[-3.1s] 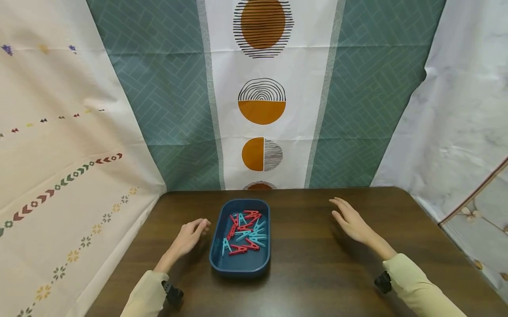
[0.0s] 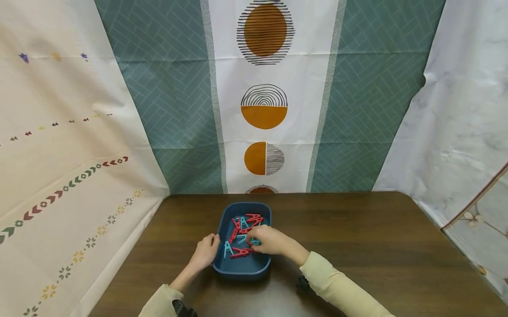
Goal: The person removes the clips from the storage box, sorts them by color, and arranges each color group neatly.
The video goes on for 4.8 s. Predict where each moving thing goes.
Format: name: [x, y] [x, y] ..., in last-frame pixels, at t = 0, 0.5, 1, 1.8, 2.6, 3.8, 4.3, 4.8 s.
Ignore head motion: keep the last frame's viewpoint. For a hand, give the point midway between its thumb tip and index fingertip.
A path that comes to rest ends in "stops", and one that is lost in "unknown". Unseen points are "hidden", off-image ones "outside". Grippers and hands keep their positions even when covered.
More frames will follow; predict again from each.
red plastic clip: [251, 247] [251, 247] [247, 251] [246, 250] [247, 237] [280, 215] [294, 221] [302, 220]
right hand: [246, 246] [243, 251] [242, 253] [245, 256] [244, 241] [275, 220] [293, 227] [299, 227]

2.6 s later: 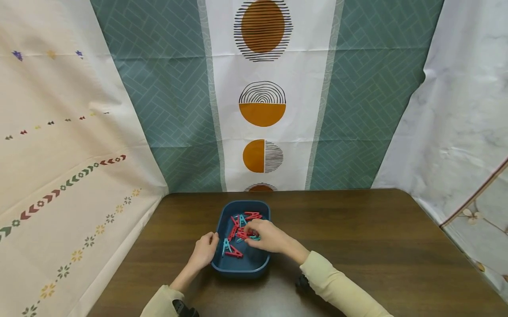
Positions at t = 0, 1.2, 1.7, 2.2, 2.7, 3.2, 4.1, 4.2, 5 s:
red plastic clip: [245, 235] [279, 214] [293, 219] [301, 218] [303, 217] stops
right hand: [242, 239] [274, 218] [291, 225] [297, 225] [299, 222] [303, 211] [283, 209] [280, 210] [260, 215]

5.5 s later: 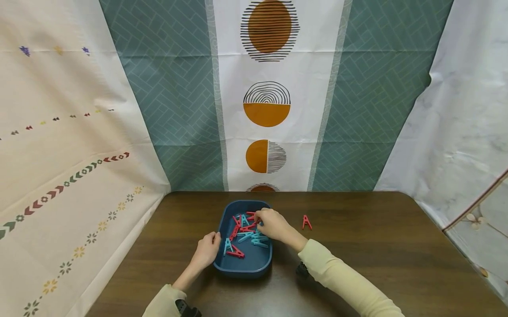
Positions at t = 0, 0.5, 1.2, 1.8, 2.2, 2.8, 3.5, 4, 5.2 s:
red plastic clip: [247, 228] [247, 228] [246, 230] [245, 226] [250, 222] [258, 217] [266, 211] [274, 209] [292, 213]
right hand: [254, 224] [250, 228] [249, 233] [248, 227] [248, 225] [255, 220] [265, 213] [274, 213] [292, 217]

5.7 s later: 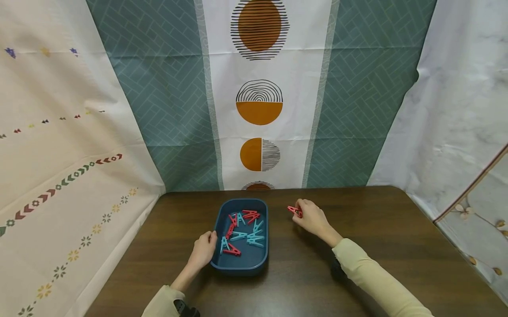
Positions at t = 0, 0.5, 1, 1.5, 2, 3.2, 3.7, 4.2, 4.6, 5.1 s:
red plastic clip: [294, 210] [303, 209] [311, 212] [310, 214] [310, 214] hidden hidden hidden hidden [313, 217]
right hand: [294, 214] [303, 214] [310, 217] [310, 220] [310, 218] [307, 209] [300, 208] [294, 208] [287, 207] [279, 208]

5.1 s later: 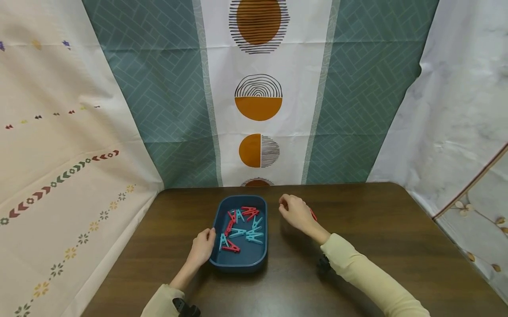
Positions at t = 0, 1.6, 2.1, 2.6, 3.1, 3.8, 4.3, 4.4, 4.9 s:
right hand: [278, 206] [253, 212] [245, 220] [238, 235] [231, 246] [228, 255] [233, 255] [233, 255] [234, 249]

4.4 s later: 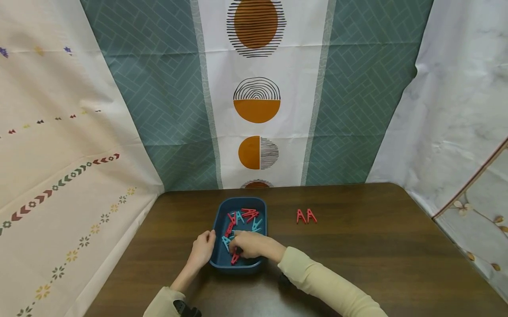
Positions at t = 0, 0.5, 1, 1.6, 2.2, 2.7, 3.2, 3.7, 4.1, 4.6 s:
red plastic clip: [236, 256] [236, 249] [239, 241] [244, 232] [253, 225] [263, 221] [274, 224] [283, 222] [291, 222] [300, 219]
right hand: [233, 257] [234, 250] [238, 243] [244, 235] [251, 227] [262, 225] [273, 228] [283, 226] [292, 226] [300, 224]

